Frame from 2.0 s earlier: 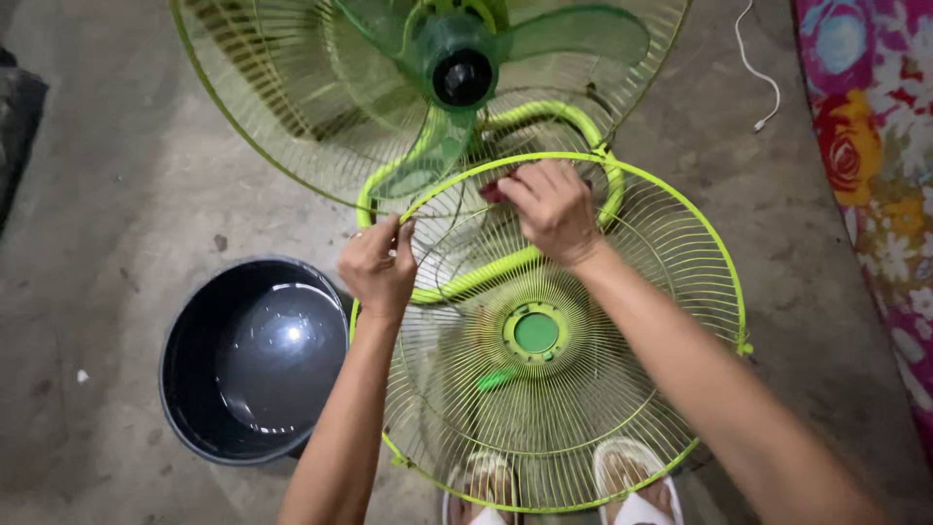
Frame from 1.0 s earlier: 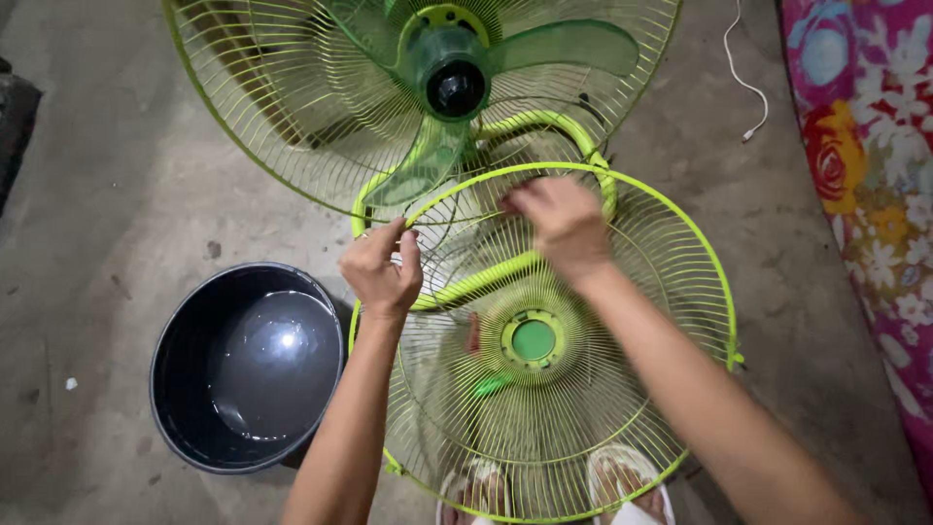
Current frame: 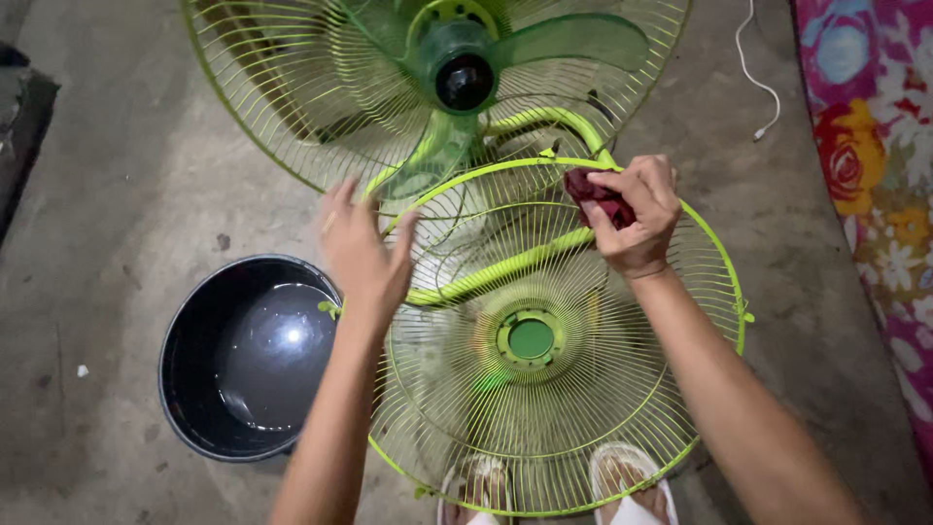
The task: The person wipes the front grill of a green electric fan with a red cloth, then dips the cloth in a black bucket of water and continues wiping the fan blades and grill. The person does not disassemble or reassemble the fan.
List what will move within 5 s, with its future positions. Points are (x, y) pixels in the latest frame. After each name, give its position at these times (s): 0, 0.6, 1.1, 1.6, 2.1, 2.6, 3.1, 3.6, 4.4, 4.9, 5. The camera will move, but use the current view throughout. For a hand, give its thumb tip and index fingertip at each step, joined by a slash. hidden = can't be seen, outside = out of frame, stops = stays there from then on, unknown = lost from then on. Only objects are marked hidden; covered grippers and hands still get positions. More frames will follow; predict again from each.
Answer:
green wire front fan grill: (531, 337) (526, 348) (512, 351) (507, 354) (512, 353) (517, 352) (518, 346) (524, 345) (532, 340) (525, 347) (527, 348)
dark red cloth: (598, 197) (500, 209) (502, 232) (515, 208) (532, 296) (547, 312) (543, 248) (557, 218) (512, 261) (509, 244) (510, 243)
left hand: (415, 205)/(380, 187) (491, 192)/(468, 189) (479, 199)/(447, 198) (470, 198)/(437, 207) (475, 196)/(442, 202) (470, 193)/(437, 206) (470, 199)/(437, 213) (465, 194)/(435, 209) (381, 254)/(386, 268) (407, 247)/(357, 219) (455, 216)/(426, 178)
right hand: (589, 201)/(597, 180) (505, 223)/(498, 206) (502, 250)/(508, 223) (513, 232)/(482, 214) (519, 318)/(498, 310) (529, 322)/(515, 319) (554, 254)/(537, 244) (581, 215)/(561, 207) (521, 264)/(528, 245) (521, 237)/(513, 213) (519, 238)/(510, 215)

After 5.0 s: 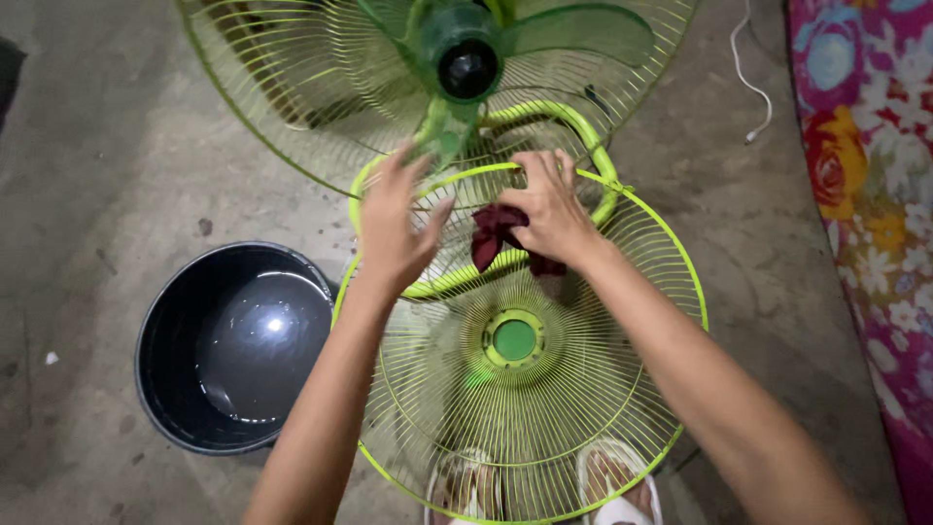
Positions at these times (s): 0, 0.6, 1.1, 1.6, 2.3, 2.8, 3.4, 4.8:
dark red cloth: (501, 235) (496, 255) (526, 217) (532, 253) (511, 215) (607, 278) (537, 262) (587, 209)
left hand: (448, 204)/(421, 165) (483, 182)/(460, 180) (482, 178)/(457, 176) (482, 181)/(459, 179) (465, 173)/(455, 181) (465, 183)/(447, 179) (466, 185)/(448, 182) (385, 209)/(375, 220)
right hand: (511, 231)/(503, 206) (530, 274)/(492, 246) (527, 233)/(515, 210) (537, 250)/(520, 248) (500, 240)/(481, 231) (622, 295)/(596, 265) (542, 279)/(517, 258) (616, 210)/(591, 175)

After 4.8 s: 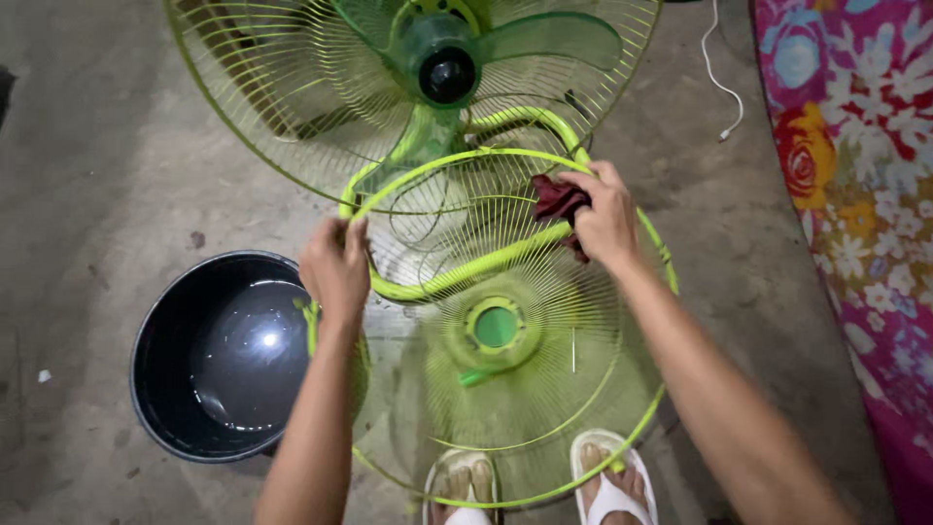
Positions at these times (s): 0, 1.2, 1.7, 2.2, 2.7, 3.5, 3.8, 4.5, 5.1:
dark red cloth: (560, 204) (489, 262) (481, 239) (458, 196) (548, 210) (538, 190) (460, 197) (506, 200) (473, 208)
left hand: (361, 217)/(353, 229) (465, 167)/(440, 173) (447, 154)/(440, 173) (443, 155)/(441, 173) (435, 156)/(439, 183) (437, 157)/(445, 178) (446, 173)/(443, 163) (437, 184)/(433, 171) (440, 183)/(435, 171)
right hand: (587, 203)/(560, 170) (507, 262)/(507, 236) (484, 273)/(477, 235) (461, 211)/(454, 197) (554, 228)/(542, 201) (545, 212)/(536, 184) (468, 218)/(463, 212) (513, 218)/(498, 185) (488, 223)/(467, 205)

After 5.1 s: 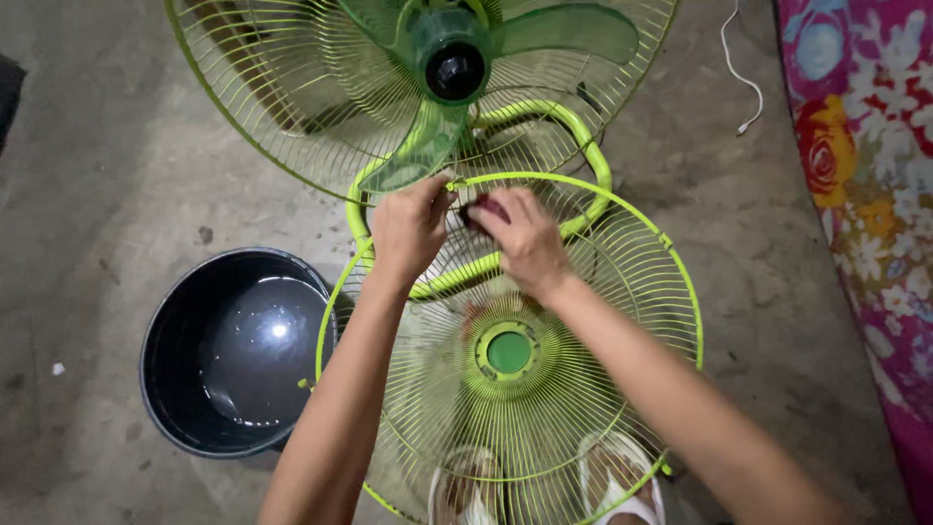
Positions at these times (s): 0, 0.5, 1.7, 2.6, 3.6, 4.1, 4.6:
green wire front fan grill: (509, 351) (507, 346) (494, 347) (469, 340) (483, 343) (519, 340) (513, 346)
dark red cloth: (487, 214) (549, 181) (590, 235) (500, 227) (563, 216) (524, 255) (539, 282)
left hand: (454, 188)/(450, 175) (453, 193)/(444, 178) (410, 190)/(397, 183) (457, 168)/(439, 163) (446, 163)/(424, 165) (405, 224)/(398, 220) (398, 254)/(406, 227)
right hand: (501, 230)/(481, 212) (557, 207)/(536, 186) (604, 243)/(589, 228) (475, 234)/(470, 228) (579, 228)/(558, 205) (508, 285)/(502, 239) (548, 265)/(537, 249)

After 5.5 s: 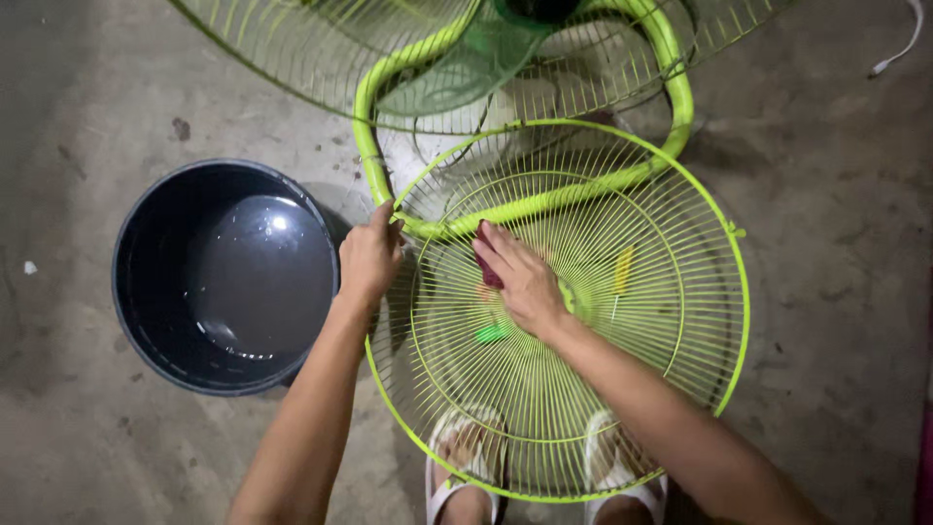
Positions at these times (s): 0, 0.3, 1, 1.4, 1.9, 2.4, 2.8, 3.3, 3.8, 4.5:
dark red cloth: (491, 257) (490, 301) (486, 349) (594, 359) (527, 272) (502, 233) (569, 232) (561, 341) (536, 249) (526, 229)
left hand: (398, 226)/(391, 205) (399, 222)/(389, 202) (398, 229)/(388, 207) (396, 229)/(385, 207) (401, 234)/(384, 216) (403, 232)/(385, 219) (404, 233)/(385, 219) (403, 240)/(383, 218) (495, 367)/(479, 255) (502, 358)/(466, 244)
right hand: (503, 264)/(482, 229) (492, 318)/(472, 295) (515, 361)/(477, 364) (634, 358)/(587, 379) (531, 277)/(510, 265) (518, 253)/(486, 238) (595, 248)/(565, 244) (586, 361)/(551, 339) (545, 260)/(522, 234) (533, 255)/(525, 214)

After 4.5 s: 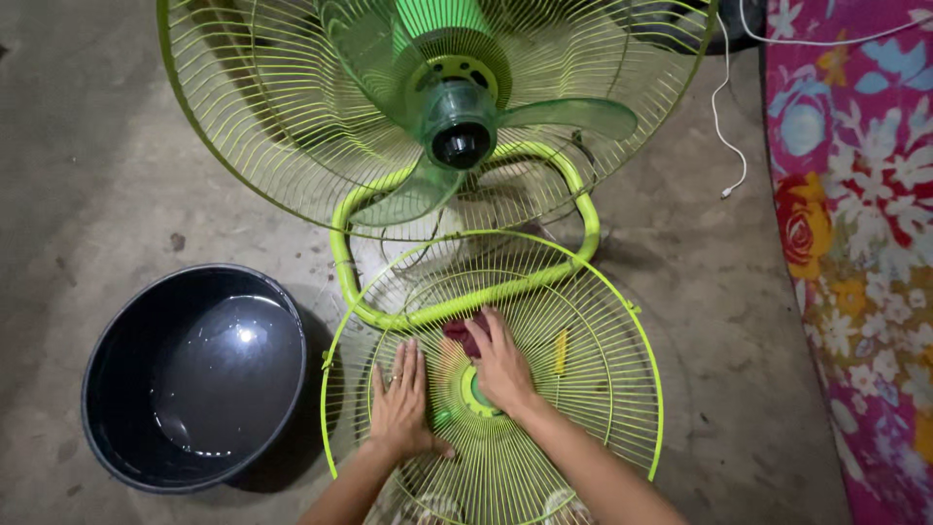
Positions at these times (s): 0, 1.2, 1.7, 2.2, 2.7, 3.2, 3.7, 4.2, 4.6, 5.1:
dark red cloth: (468, 334) (474, 371) (519, 432) (491, 458) (469, 410) (471, 415) (479, 418) (477, 412) (503, 417) (512, 435)
left hand: (449, 462)/(414, 349) (442, 473)/(432, 369) stops
right hand: (475, 357)/(467, 321) (482, 389)/(458, 374) (512, 419)/(494, 396) (497, 454)/(506, 431) (467, 411)/(457, 397) (468, 416)/(467, 415) (479, 414)/(473, 414) (490, 438)/(458, 413) (496, 387)/(484, 376) (502, 406)/(493, 400)

